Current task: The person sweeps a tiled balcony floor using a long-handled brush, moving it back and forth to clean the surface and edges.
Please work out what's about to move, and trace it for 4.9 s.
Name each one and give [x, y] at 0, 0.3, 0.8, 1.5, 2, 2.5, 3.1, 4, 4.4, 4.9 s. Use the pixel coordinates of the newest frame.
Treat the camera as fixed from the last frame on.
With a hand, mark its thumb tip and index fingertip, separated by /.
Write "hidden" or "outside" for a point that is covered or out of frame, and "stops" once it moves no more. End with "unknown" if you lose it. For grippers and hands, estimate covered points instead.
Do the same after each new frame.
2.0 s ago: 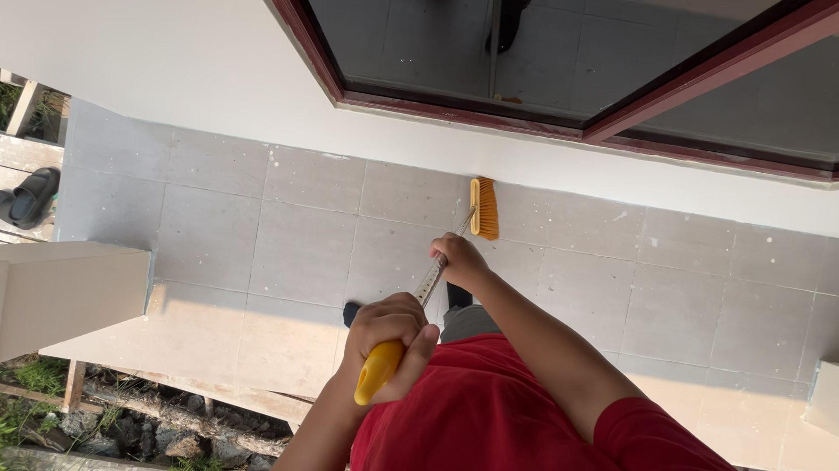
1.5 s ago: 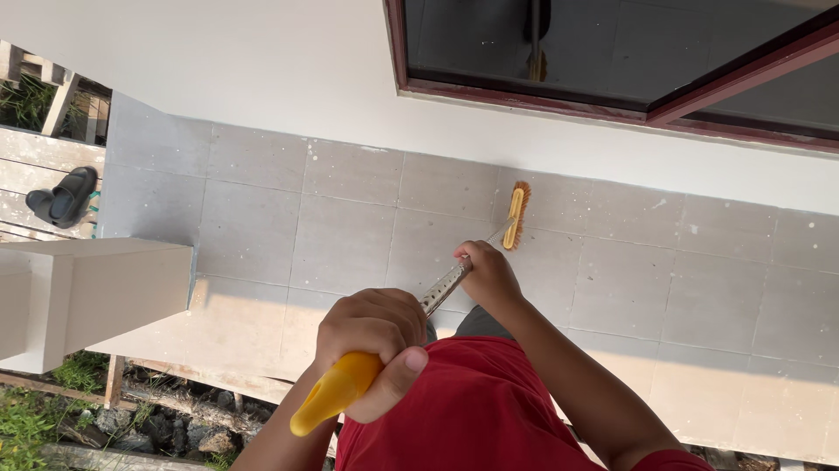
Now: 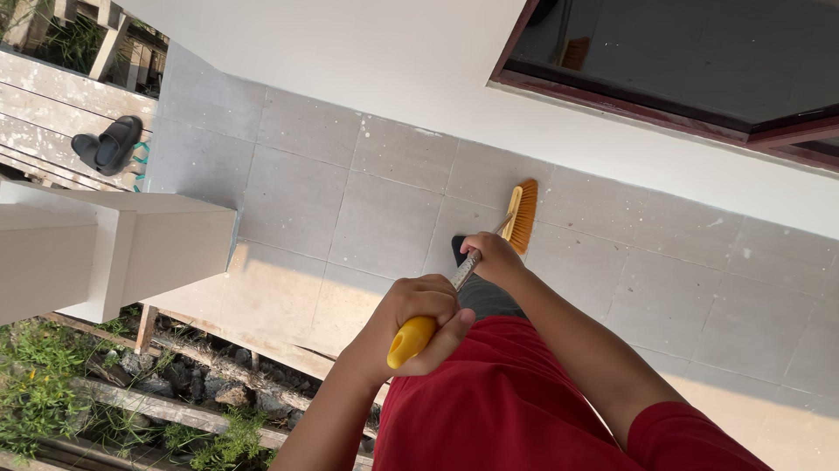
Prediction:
long-handled broom with orange bristles and yellow grip: [465, 268] [396, 250] [569, 249] [462, 204] [522, 227] [351, 204] [318, 231] [187, 197] [227, 168] [158, 191]
left hand: [470, 319]/[429, 336] [411, 319]/[349, 357] [564, 262]/[528, 276] [529, 246]/[466, 272] [525, 244]/[486, 251] [336, 257]/[292, 284] [158, 234]/[187, 245] outside [98, 160]/[72, 190] outside
right hand: [471, 253]/[465, 251] [409, 220]/[401, 220] [578, 247]/[573, 240] [448, 202]/[445, 200] [521, 233]/[518, 229] [371, 199]/[363, 196] [380, 222]/[379, 214] [282, 198]/[280, 192] [298, 181]/[291, 177] [258, 191]/[256, 185]

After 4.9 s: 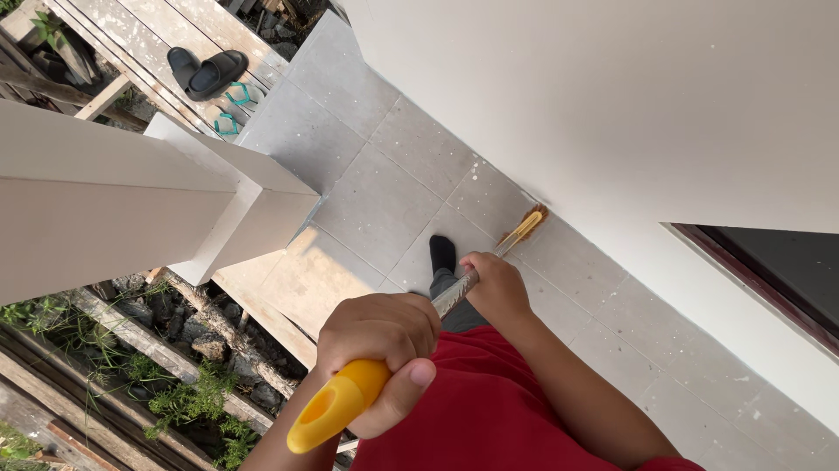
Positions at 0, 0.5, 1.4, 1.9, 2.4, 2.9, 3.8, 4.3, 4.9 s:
long-handled broom with orange bristles and yellow grip: [455, 292] [495, 338] outside outside outside [704, 440] [640, 417] [541, 392] [432, 319]
left hand: [430, 360]/[387, 381] [512, 395]/[484, 405] outside outside outside outside outside outside outside
right hand: [467, 272]/[464, 264] [488, 315]/[487, 310] [671, 470]/[673, 464] [660, 411]/[655, 405] [675, 459]/[678, 443] [648, 380]/[645, 378] [589, 352]/[585, 352] [516, 349]/[524, 341] [413, 276]/[422, 280]

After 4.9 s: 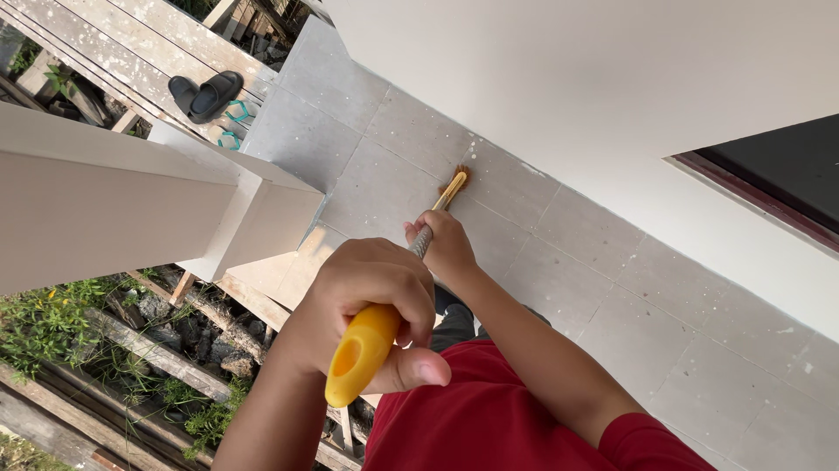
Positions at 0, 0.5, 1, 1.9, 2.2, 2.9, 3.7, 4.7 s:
long-handled broom with orange bristles and yellow grip: [421, 243] [393, 271] [420, 242] [547, 213] [495, 202] [398, 175] [276, 154] [180, 76]
left hand: [462, 381]/[395, 345] [449, 334]/[403, 320] [504, 339]/[427, 334] [586, 180]/[541, 203] [540, 208]/[490, 231] [303, 113]/[300, 155] [24, 104]/[91, 150] outside
right hand: [408, 229]/[419, 232] [401, 256]/[402, 251] [413, 243]/[416, 235] [547, 226]/[540, 221] [494, 205]/[490, 205] [446, 199]/[441, 191] [363, 173]/[356, 168] [278, 113]/[274, 108]

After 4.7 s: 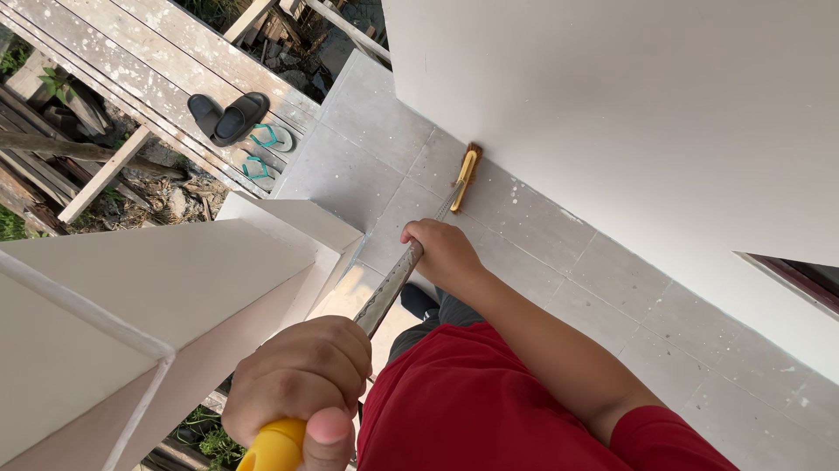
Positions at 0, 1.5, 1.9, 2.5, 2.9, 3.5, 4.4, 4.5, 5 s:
long-handled broom with orange bristles and yellow grip: [391, 284] [300, 198] [383, 186] [319, 103] [311, 160] [306, 104] [273, 101] [275, 90] [248, 125]
left hand: [343, 409]/[340, 408] [237, 222]/[203, 263] [411, 192]/[347, 224] [384, 122]/[333, 151] [200, 84]/[203, 148] [346, 123]/[296, 148] [264, 83]/[228, 121] [282, 85]/[242, 118] [197, 134]/[201, 141]
right hand: [413, 248]/[408, 242] [328, 185]/[325, 176] [394, 196]/[389, 194] [303, 88]/[298, 81] [346, 194]/[345, 189] [303, 98]/[303, 95] [299, 103]/[295, 104] [292, 87]/[290, 86] [274, 128]/[272, 123]

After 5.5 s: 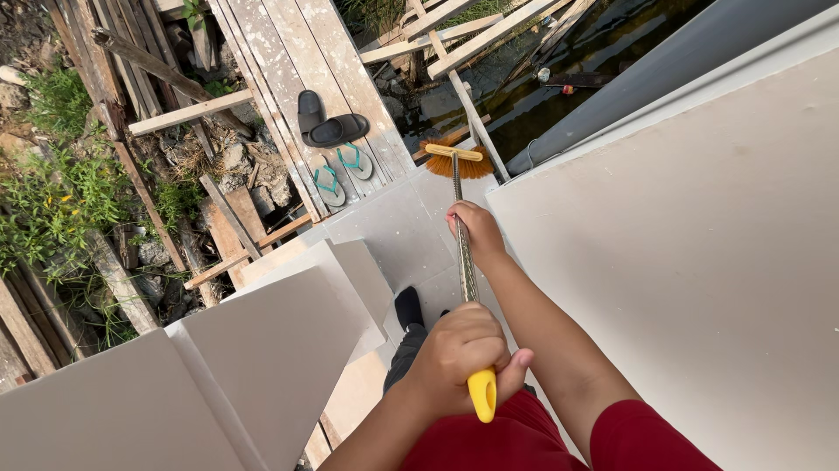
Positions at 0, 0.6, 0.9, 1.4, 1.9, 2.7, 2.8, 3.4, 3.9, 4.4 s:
long-handled broom with orange bristles and yellow grip: [465, 262] [432, 327] [452, 291] [457, 283] [444, 312] [457, 390] [468, 410] outside outside outside
left hand: [529, 355]/[487, 369] outside/[459, 470] [520, 377]/[482, 397] [513, 408]/[476, 425] [539, 443]/[491, 450] outside outside outside outside outside
right hand: [447, 219]/[449, 216] [415, 297]/[417, 289] [436, 250]/[436, 247] [444, 214]/[448, 213] [418, 268]/[422, 266] [442, 329]/[440, 319] [458, 364]/[452, 348] outside [525, 452]/[521, 450] outside

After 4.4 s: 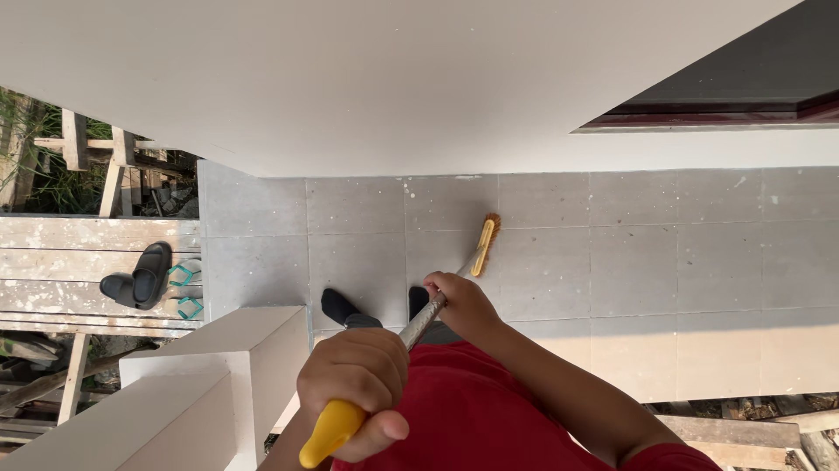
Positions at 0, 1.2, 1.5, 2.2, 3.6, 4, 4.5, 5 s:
long-handled broom with orange bristles and yellow grip: [421, 321] [252, 354] [203, 382] [26, 425] [44, 365] [221, 440] [434, 427] [374, 363]
left hand: [409, 433]/[375, 415] outside outside outside outside [136, 364]/[104, 400] [375, 357]/[358, 389] [364, 321]/[380, 318]
right hand: [428, 296]/[428, 287] [270, 325]/[278, 324] [269, 354]/[266, 348] [102, 356]/[99, 347] [128, 341]/[123, 321] [192, 382]/[226, 394] [360, 401]/[355, 396] [377, 423]/[355, 421]

